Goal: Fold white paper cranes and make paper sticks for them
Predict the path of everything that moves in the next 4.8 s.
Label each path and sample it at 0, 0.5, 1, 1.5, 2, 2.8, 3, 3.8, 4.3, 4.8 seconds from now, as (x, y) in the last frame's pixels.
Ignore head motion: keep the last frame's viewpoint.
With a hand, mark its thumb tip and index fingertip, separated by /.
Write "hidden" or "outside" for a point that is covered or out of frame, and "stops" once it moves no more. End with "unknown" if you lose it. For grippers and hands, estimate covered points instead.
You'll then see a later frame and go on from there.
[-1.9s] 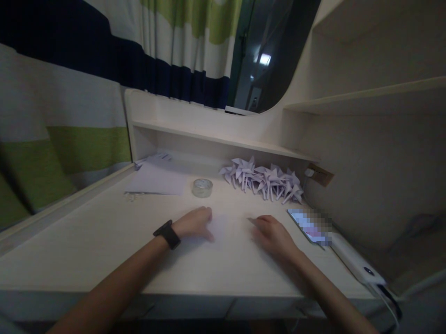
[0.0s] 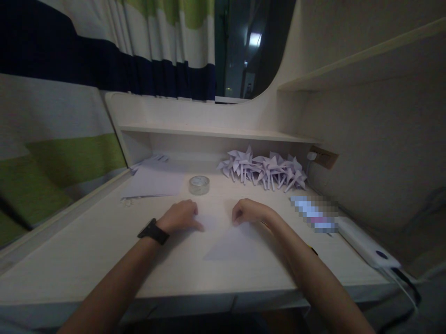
white paper strip: (210, 223) (206, 220) (202, 206) (215, 205) (213, 214) (216, 197) (212, 204) (212, 209) stops
left hand: (202, 229)/(196, 215) (203, 227)/(197, 218) (205, 196)/(204, 200) (213, 206)/(212, 198) (207, 198)/(204, 204) (206, 195)/(202, 200) (208, 200)/(202, 197) (208, 204)/(208, 204) (210, 214)/(212, 219) (210, 214)/(213, 218)
right hand: (236, 226)/(234, 224) (231, 222)/(228, 220) (214, 214)/(213, 206) (221, 199)/(222, 203) (219, 210)/(220, 211) (229, 195)/(230, 195) (216, 203)/(219, 197) (224, 210)/(219, 210) (225, 216)/(220, 218) (224, 214)/(219, 214)

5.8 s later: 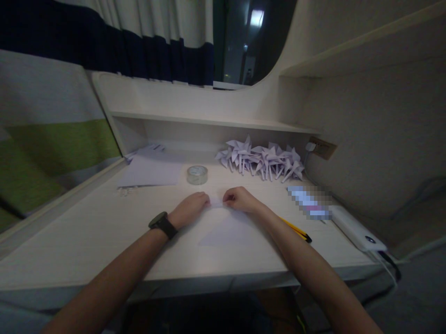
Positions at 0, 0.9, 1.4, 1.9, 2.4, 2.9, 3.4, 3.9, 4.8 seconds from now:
right hand: (227, 204)/(223, 203) (221, 202)/(216, 198) (222, 206)/(222, 207) (224, 208)/(224, 207) (226, 202)/(226, 204) (226, 203)/(224, 205) (224, 204)/(225, 204) (225, 207)/(225, 207) (227, 203)/(222, 204)

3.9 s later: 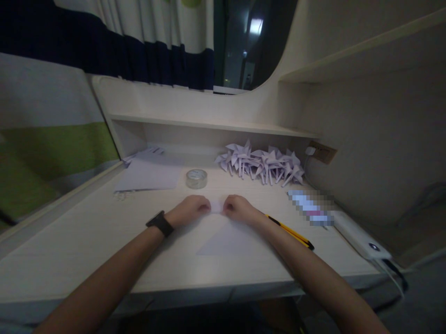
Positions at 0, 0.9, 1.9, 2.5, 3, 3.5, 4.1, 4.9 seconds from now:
right hand: (224, 212)/(225, 212) (226, 208)/(222, 209) (225, 208)/(227, 208) (227, 208)/(225, 209) (229, 205)/(226, 207) stops

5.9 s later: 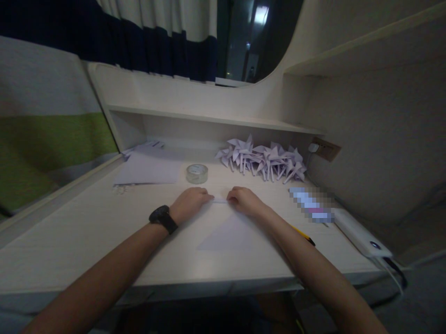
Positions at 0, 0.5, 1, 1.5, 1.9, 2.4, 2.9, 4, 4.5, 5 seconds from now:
right hand: (234, 201)/(229, 202) (232, 201)/(229, 203) (232, 203)/(227, 201) (227, 207)/(225, 206) (228, 207)/(225, 206) (232, 204)/(227, 204) (233, 205)/(229, 207) (231, 201)/(230, 203) stops

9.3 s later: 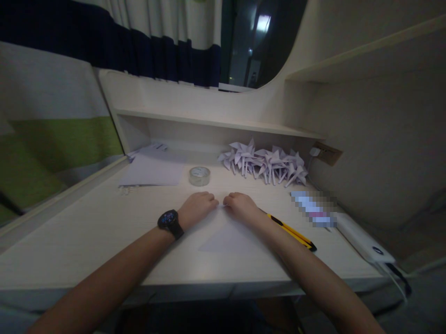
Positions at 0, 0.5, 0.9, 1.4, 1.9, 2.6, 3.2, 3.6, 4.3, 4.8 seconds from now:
left hand: (214, 208)/(213, 208) (213, 206)/(212, 208) (214, 206)/(213, 208) (211, 204)/(211, 206) (218, 205)/(216, 207) (217, 202)/(217, 202) (217, 201)/(221, 202) (220, 201)/(218, 203) (219, 200)/(217, 204) (219, 197)/(220, 199)
right hand: (230, 207)/(226, 206) (230, 207)/(227, 205) (231, 207)/(227, 205) (232, 206)/(228, 204) (226, 206)/(225, 206) (225, 201)/(226, 202) (224, 200)/(225, 201) (226, 200)/(226, 202) (226, 199)/(224, 200) (223, 196)/(225, 198)

